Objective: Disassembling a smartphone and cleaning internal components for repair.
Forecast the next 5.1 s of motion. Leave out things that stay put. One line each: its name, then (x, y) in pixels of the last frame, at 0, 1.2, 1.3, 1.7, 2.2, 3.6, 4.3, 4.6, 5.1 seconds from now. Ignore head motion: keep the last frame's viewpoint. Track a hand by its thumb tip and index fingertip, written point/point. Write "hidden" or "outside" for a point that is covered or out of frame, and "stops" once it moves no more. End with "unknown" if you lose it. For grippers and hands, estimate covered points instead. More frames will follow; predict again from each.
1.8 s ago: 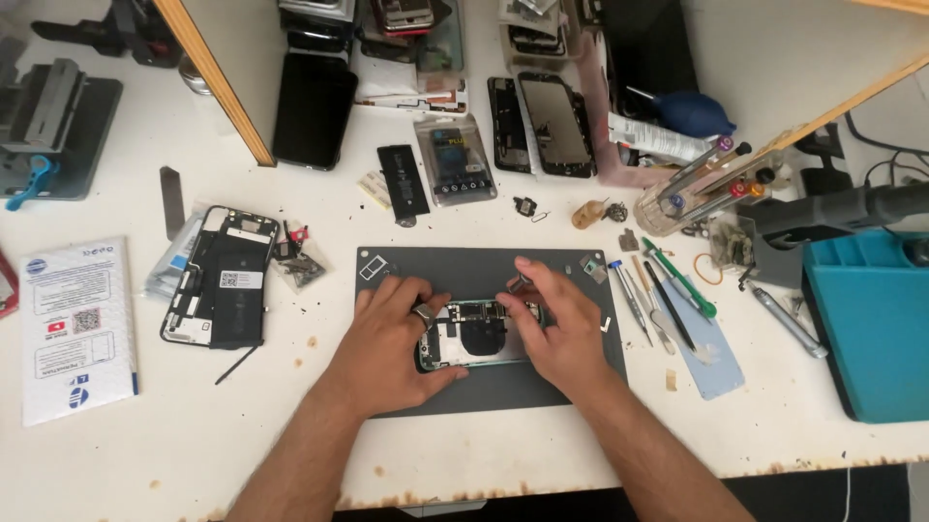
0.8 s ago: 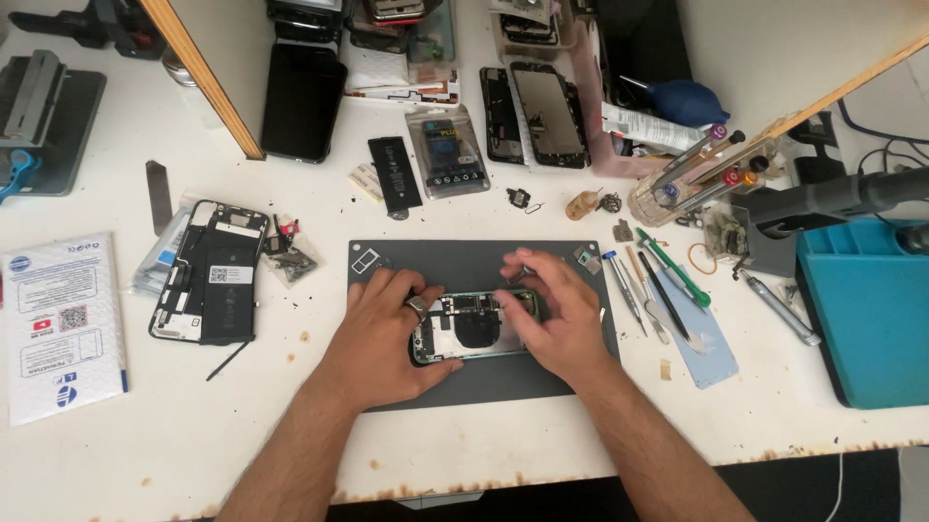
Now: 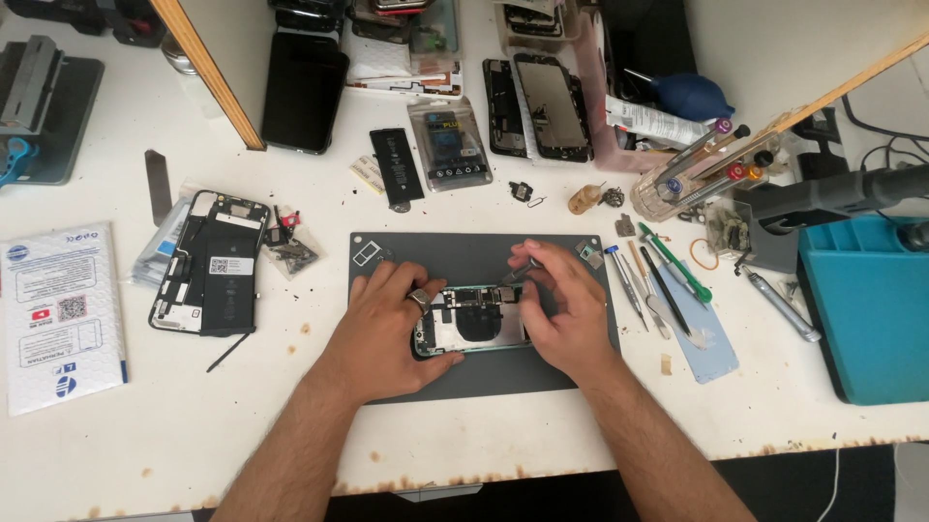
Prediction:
silver precision screwdriver: (518, 271) (588, 220) (579, 216) (530, 214) (528, 215) (572, 209) (585, 205) stops
right hand: (528, 281)/(529, 243) (575, 230)/(574, 206) (567, 223)/(560, 206) (537, 217)/(529, 209) (535, 215)/(527, 208) (566, 212)/(553, 209) stops

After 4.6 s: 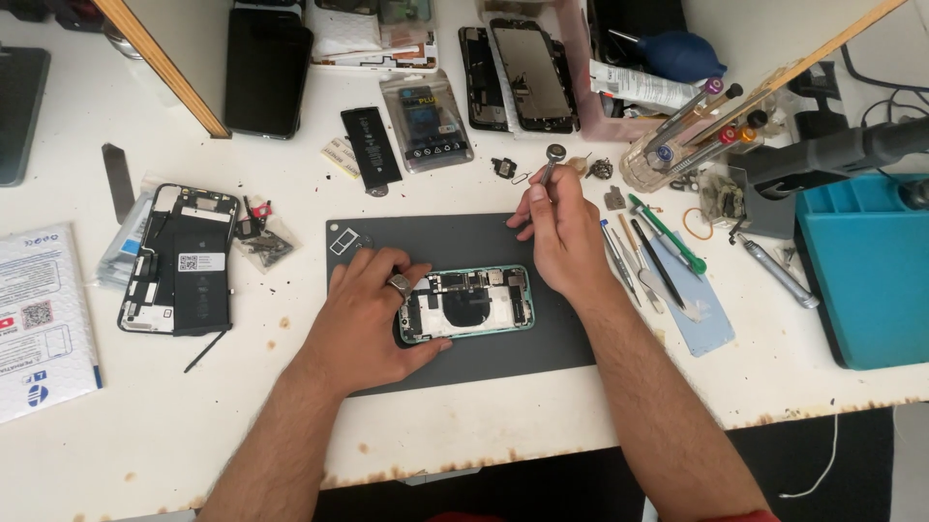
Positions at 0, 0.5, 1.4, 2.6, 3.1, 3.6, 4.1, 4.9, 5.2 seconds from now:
silver precision screwdriver: (547, 175) (547, 178) (548, 181) (674, 218) (694, 259) stops
black tweezers: (659, 264) (659, 264) (659, 264) (659, 264) (669, 245) (730, 259) (678, 374) (520, 327) (520, 325)
right hand: (542, 188)/(532, 187) (549, 187)/(538, 185) (555, 187)/(543, 187) (662, 245)/(659, 234) (660, 271)/(667, 262) (683, 259)/(677, 242) (632, 343)/(632, 325) (520, 312)/(515, 295) (520, 309)/(514, 295)

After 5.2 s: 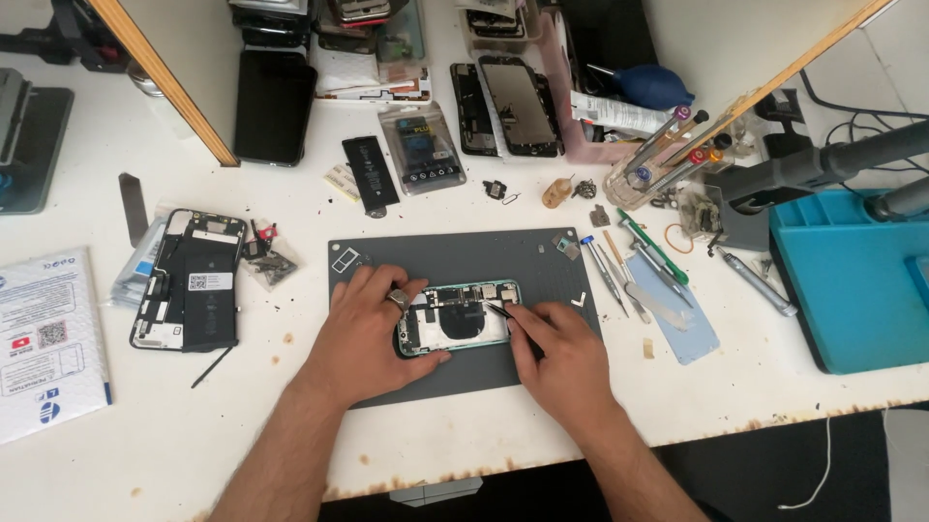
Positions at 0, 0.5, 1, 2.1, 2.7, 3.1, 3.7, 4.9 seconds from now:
black tweezers: (511, 318) (508, 311) (506, 309) (554, 254) (543, 260) (546, 264) (663, 239) hidden
flat metal pry tool: (626, 287) (626, 287) (626, 287) (626, 287) (626, 287) (626, 287) (626, 287) (619, 267)
small metal phone part: (489, 291) (489, 291) (489, 291) (525, 239) (516, 242) stops
right hand: (515, 321)/(508, 308) (515, 320)/(506, 308) (517, 317)/(503, 306) (558, 257)/(548, 250) (544, 264)/(540, 252) (543, 268)/(544, 256) (655, 250)/(644, 224) (624, 279)/(618, 264)

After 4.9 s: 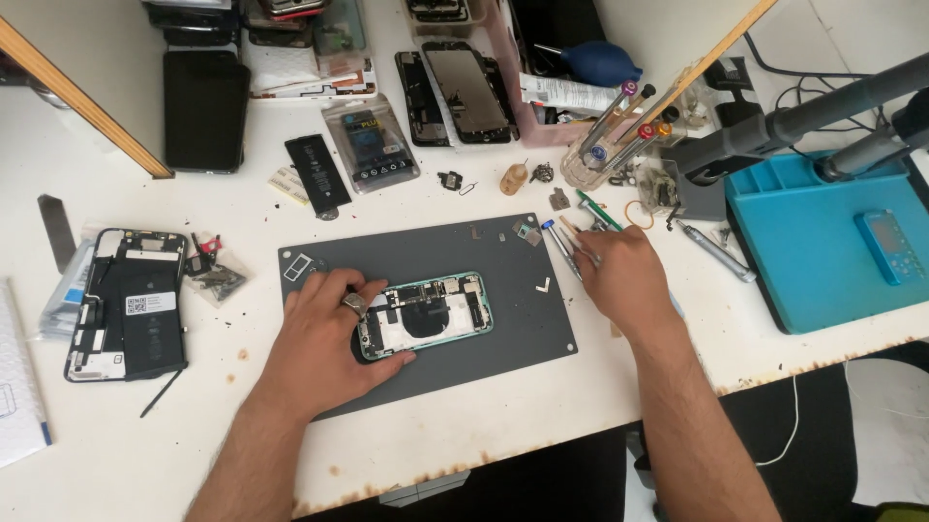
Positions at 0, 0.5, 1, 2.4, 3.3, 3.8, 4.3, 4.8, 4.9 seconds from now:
flat metal pry tool: (581, 248) (581, 231) (602, 226) (462, 300) stops
right hand: (587, 260)/(580, 245) (585, 244)/(579, 224) (611, 233)/(602, 223) (483, 309)/(470, 298) stops

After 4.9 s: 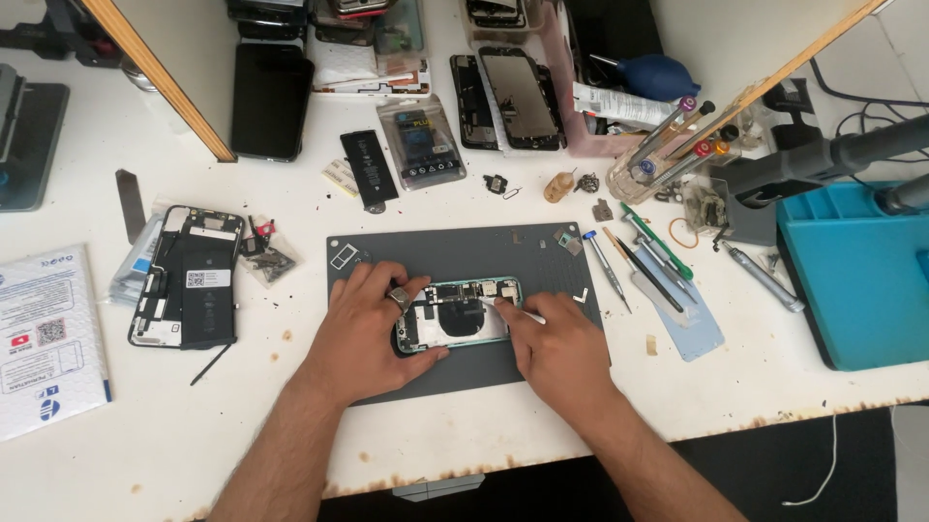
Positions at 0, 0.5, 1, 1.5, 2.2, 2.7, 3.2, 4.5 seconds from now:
flat metal pry tool: (498, 302) (499, 299) (500, 298) (502, 296) (496, 298) (520, 290) (526, 298) (492, 307)
left hand: (437, 350)/(422, 281) (436, 351)/(423, 282) (438, 352)/(423, 282) (435, 352)/(422, 283) (436, 352)/(422, 283) (466, 362)/(462, 292) (478, 354)/(475, 292) (470, 359)/(482, 290)
right hand: (516, 317)/(501, 305) (520, 316)/(505, 305) (520, 315)/(501, 300) (522, 306)/(504, 297) (517, 303)/(503, 296) (525, 298)/(518, 282) (532, 307)/(529, 292) (498, 332)/(497, 309)

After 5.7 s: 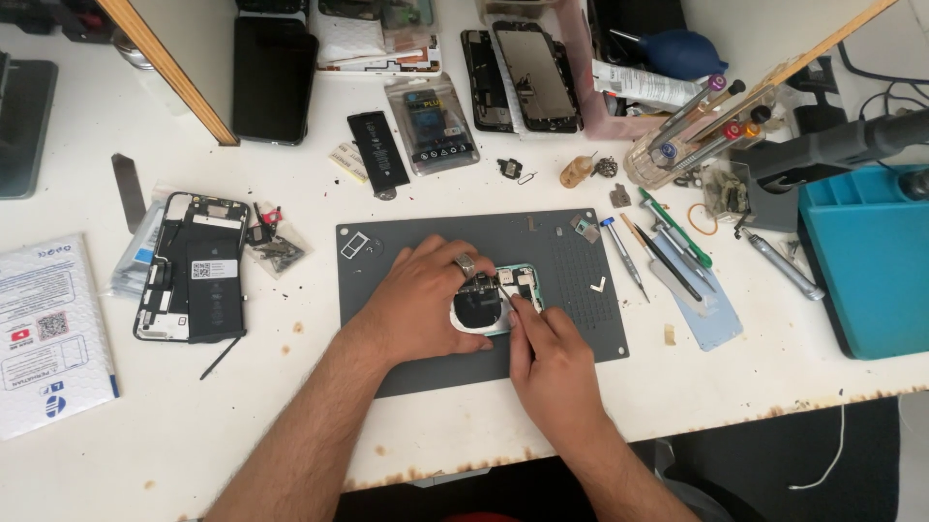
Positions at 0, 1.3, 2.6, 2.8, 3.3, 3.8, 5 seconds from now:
flat metal pry tool: (508, 297) (523, 283) (513, 286) (517, 281) (508, 309) (506, 309) (584, 234)
left hand: (487, 351)/(490, 279) (464, 353)/(459, 277) (462, 346)/(460, 273) stops
right hand: (516, 320)/(513, 297) (515, 281)/(508, 256) (511, 290)/(499, 266) (511, 287)/(497, 266) (507, 298)/(509, 281) (505, 298)/(510, 285) (573, 229)/(574, 225)

